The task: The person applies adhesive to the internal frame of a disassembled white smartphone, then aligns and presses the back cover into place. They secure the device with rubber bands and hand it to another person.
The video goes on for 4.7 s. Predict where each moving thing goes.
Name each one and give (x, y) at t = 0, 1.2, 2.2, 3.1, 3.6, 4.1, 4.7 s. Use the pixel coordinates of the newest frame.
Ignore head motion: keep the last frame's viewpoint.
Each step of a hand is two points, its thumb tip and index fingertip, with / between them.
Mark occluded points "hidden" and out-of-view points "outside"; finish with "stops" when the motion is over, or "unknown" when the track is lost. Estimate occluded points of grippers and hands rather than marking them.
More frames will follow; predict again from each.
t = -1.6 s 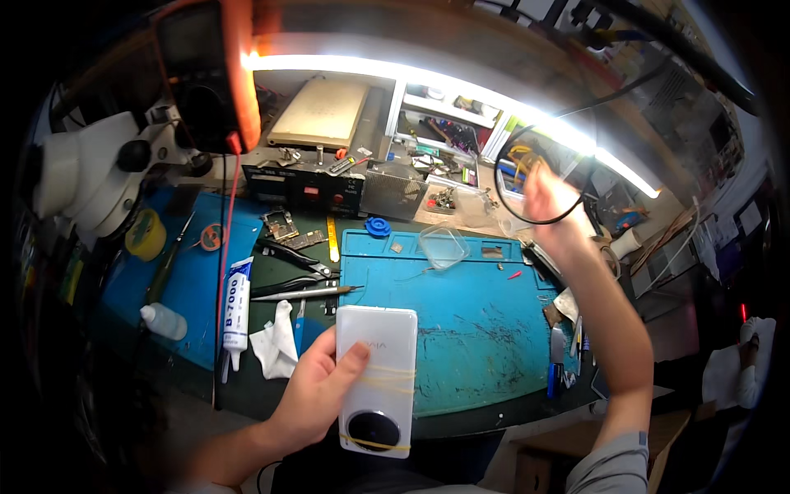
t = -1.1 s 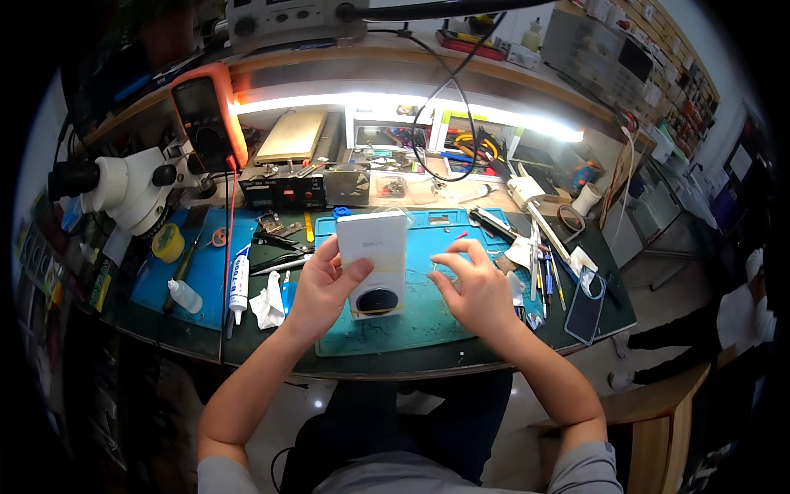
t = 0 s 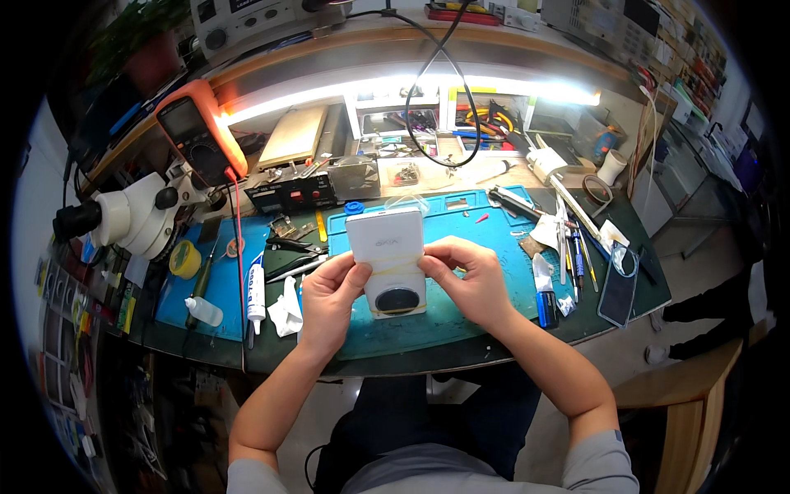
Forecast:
white smartphone: (389, 261) (383, 260) (399, 276) (425, 323) (428, 281) (419, 275) (383, 272)
yellow rubber band: hidden hidden hidden (456, 246) (499, 263) (508, 332) (475, 381)
yellow rubber band: (391, 266) (385, 269) (400, 279) (428, 332) (422, 288) (414, 281) (381, 278)
left hand: (365, 264)/(373, 248) (353, 268)/(363, 253) (395, 239)/(407, 229) (443, 301)/(448, 273) (448, 252)/(453, 229) (439, 251)/(452, 228) (406, 239)/(415, 209)
right hand: (423, 263)/(419, 256) (420, 262)/(415, 259) (460, 271)/(472, 266) (476, 251)/(469, 237) (514, 288)/(503, 252) (543, 380)/(551, 391) (483, 436)/(494, 395)

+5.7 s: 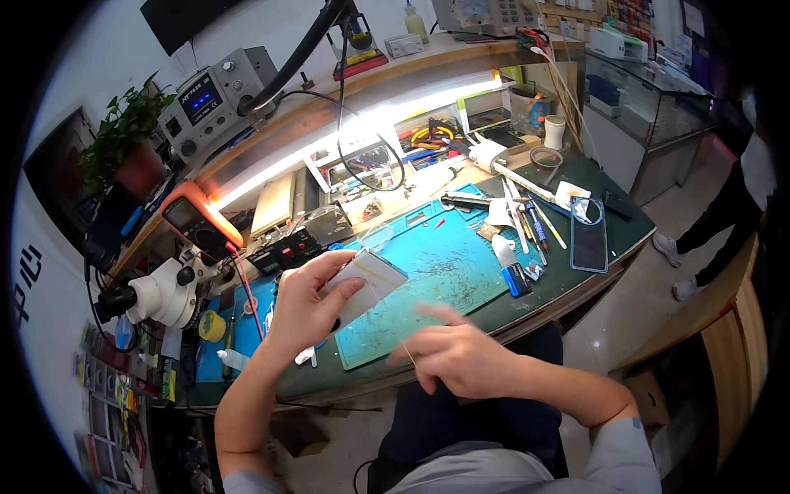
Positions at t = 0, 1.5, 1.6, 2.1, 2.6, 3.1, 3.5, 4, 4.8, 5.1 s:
white smartphone: (360, 287) (367, 258) (390, 261) (438, 307) (414, 335) (399, 321) (380, 301) (373, 299) (371, 295) (388, 284)
yellow rubber band: (406, 352) (356, 217) (371, 227) (407, 306) (397, 314) (380, 304) (370, 298) (360, 292) (351, 284) (371, 264)
yellow rubber band: hidden hidden hidden hidden hidden hidden hidden hidden (391, 159) (400, 209)
yellow rubber band: hidden (372, 267) (396, 270) (446, 309) (419, 343) (394, 323) (379, 312) (378, 301) (377, 299) (393, 292)
left hand: (358, 284)/(357, 260) (348, 243)/(342, 230) (364, 249)/(359, 237) (403, 310)/(404, 290) (391, 321)/(395, 303) (353, 287)/(372, 287) (349, 284)/(368, 285) (349, 294)/(369, 293) (355, 286)/(362, 280) (377, 275)/(364, 233)
right hand: (432, 362)/(435, 376) (440, 228)/(433, 212) (420, 279)/(418, 255) (468, 295)/(451, 280) (441, 338)/(426, 323) (429, 259)/(425, 276) (383, 127)/(386, 113) (388, 96)/(397, 89) (395, 161)/(402, 171) (410, 199)/(412, 210)

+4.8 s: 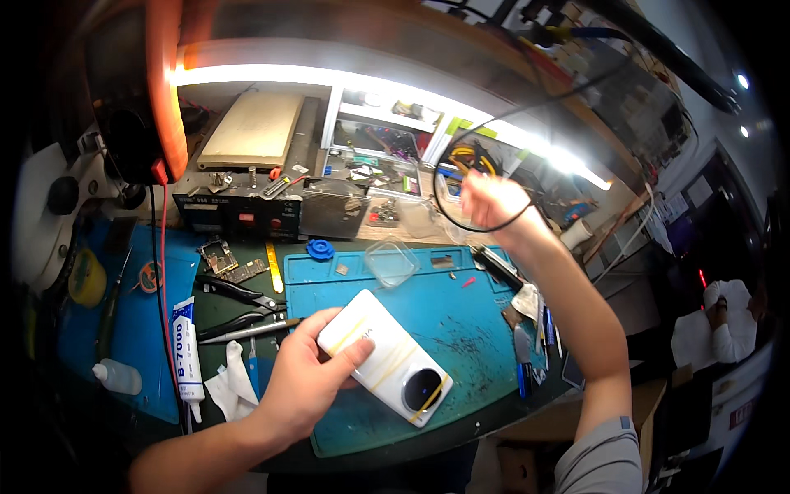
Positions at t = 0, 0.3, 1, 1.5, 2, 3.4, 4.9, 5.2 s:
white smartphone: (384, 358) (451, 376) (361, 287) (283, 260) (360, 349) (502, 384) (497, 355) (483, 367)
yellow rubber band: (352, 327) (438, 339) (297, 214) (228, 194) (339, 289) (471, 429) (463, 410) (465, 414)
yellow rubber band: (462, 173) (495, 273) (474, 381) (434, 405) outside (501, 384) (499, 348) (492, 350)
yellow rubber band: (394, 368) (455, 390) (347, 281) (274, 254) (351, 342) (497, 397) (491, 361) (485, 363)
left hand: (369, 341)/(364, 321) (448, 364)/(439, 282) (297, 232)/(300, 196) (235, 205)/(251, 181) (330, 299)/(335, 275) (558, 364)/(540, 316) (486, 401)/(496, 352) (486, 455)/(533, 436)
right hand: (466, 178)/(466, 195) (519, 271)/(503, 279) (511, 436)/(512, 429) (496, 463)/(503, 460) outside (495, 357)/(524, 310) (525, 332)/(539, 295) (516, 338)/(505, 307)

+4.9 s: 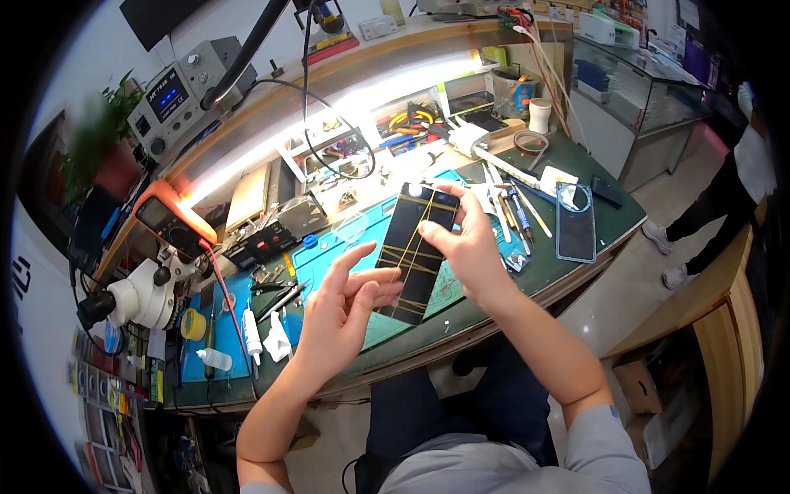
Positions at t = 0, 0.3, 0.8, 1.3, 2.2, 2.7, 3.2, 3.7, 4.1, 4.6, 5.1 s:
white smartphone: (415, 253) (412, 267) (354, 252) (362, 241) (366, 251) (370, 251) (370, 252) (373, 264) (383, 290) (431, 350) (415, 333)
yellow rubber band: (404, 306) (415, 312) (331, 209) (344, 199) (349, 200) (355, 201) (354, 203) (353, 217) (369, 245) (437, 311) (416, 294)
yellow rubber band: (412, 247) (413, 251) (357, 256) (364, 243) (368, 250) (370, 255) (371, 255) (373, 264) (383, 290) (430, 351) (414, 335)
yellow rubber band: (411, 259) (412, 263) (358, 263) (365, 247) (364, 243) (368, 242) (369, 246) (373, 264) (384, 293) (431, 360) (413, 343)
left hand: (374, 283)/(373, 246) (386, 329)/(401, 300) (333, 216)/(331, 207) (368, 275)/(371, 263) (369, 296)/(372, 261) (392, 314)/(377, 261) (383, 320)/(371, 261) (392, 337)/(370, 273) (401, 361)/(388, 303) (430, 415)/(428, 369) (414, 401)/(407, 344)
right hand: (424, 225)/(436, 191) (418, 232)/(417, 214) (382, 279)/(374, 268) (384, 261)/(371, 256) (392, 307)/(379, 262) (391, 306)/(380, 266) (391, 314)/(381, 260) (406, 334)/(391, 268) (418, 339)/(400, 282) (440, 253)/(438, 284) (416, 296)/(413, 288)

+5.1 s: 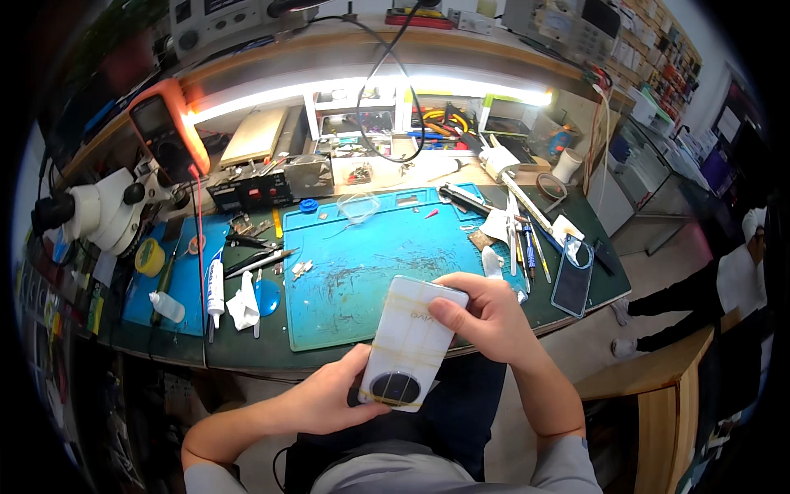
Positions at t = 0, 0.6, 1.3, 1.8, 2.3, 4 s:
white smartphone: (412, 343) (383, 415) (364, 343) (367, 363) (358, 395) (366, 384)
yellow rubber band: (425, 304) (381, 382) (427, 334) (409, 382) (391, 422) (407, 427)
yellow rubber band: (411, 346) (383, 418) (352, 344) (355, 370) (357, 392) (362, 375)
yellow rubber band: (409, 353) (383, 423) (373, 344) (379, 366) (374, 407) (378, 394)
left hand: (391, 412)/(394, 351) (364, 387)/(372, 365) (322, 359)/(318, 330) (328, 371)/(329, 342) (338, 379)/(340, 354) (326, 357)/(327, 319)
right hand: (433, 309)/(425, 297) (387, 385)/(383, 374) (428, 343)/(421, 315) (417, 363)/(412, 350) (398, 407)/(388, 392) (389, 384)/(357, 388)

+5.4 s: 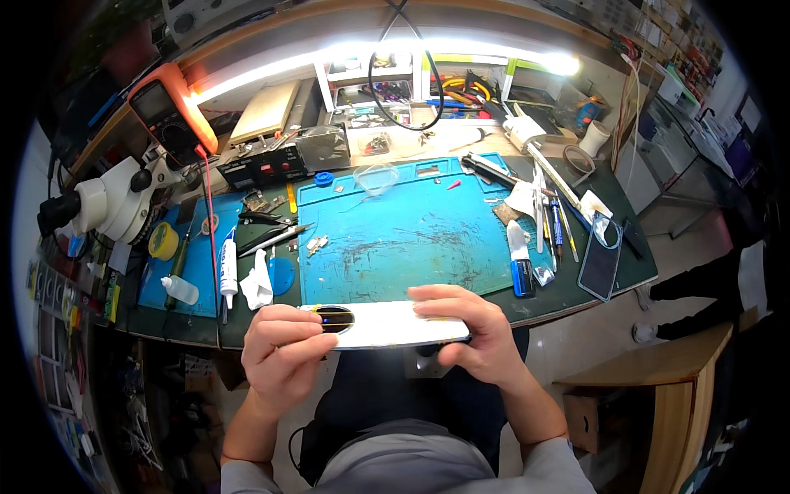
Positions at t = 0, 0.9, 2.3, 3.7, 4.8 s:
white smartphone: (385, 325) (375, 327) (387, 308) (370, 337) (401, 293)
yellow rubber band: hidden hidden (444, 334) hidden (451, 255)
yellow rubber band: (358, 321) (352, 324) (380, 308) hidden (398, 296)
yellow rubber band: hidden hidden (405, 316) hidden (409, 293)
left hand: (331, 340)/(330, 339) (341, 346)/(347, 341) (330, 331)/(318, 280) (316, 328)/(336, 311) (334, 351)/(324, 320)
right hand: (432, 362)/(422, 308) (438, 337)/(434, 333) (450, 319)/(440, 290) (417, 352)/(420, 331) (445, 277)/(436, 253)

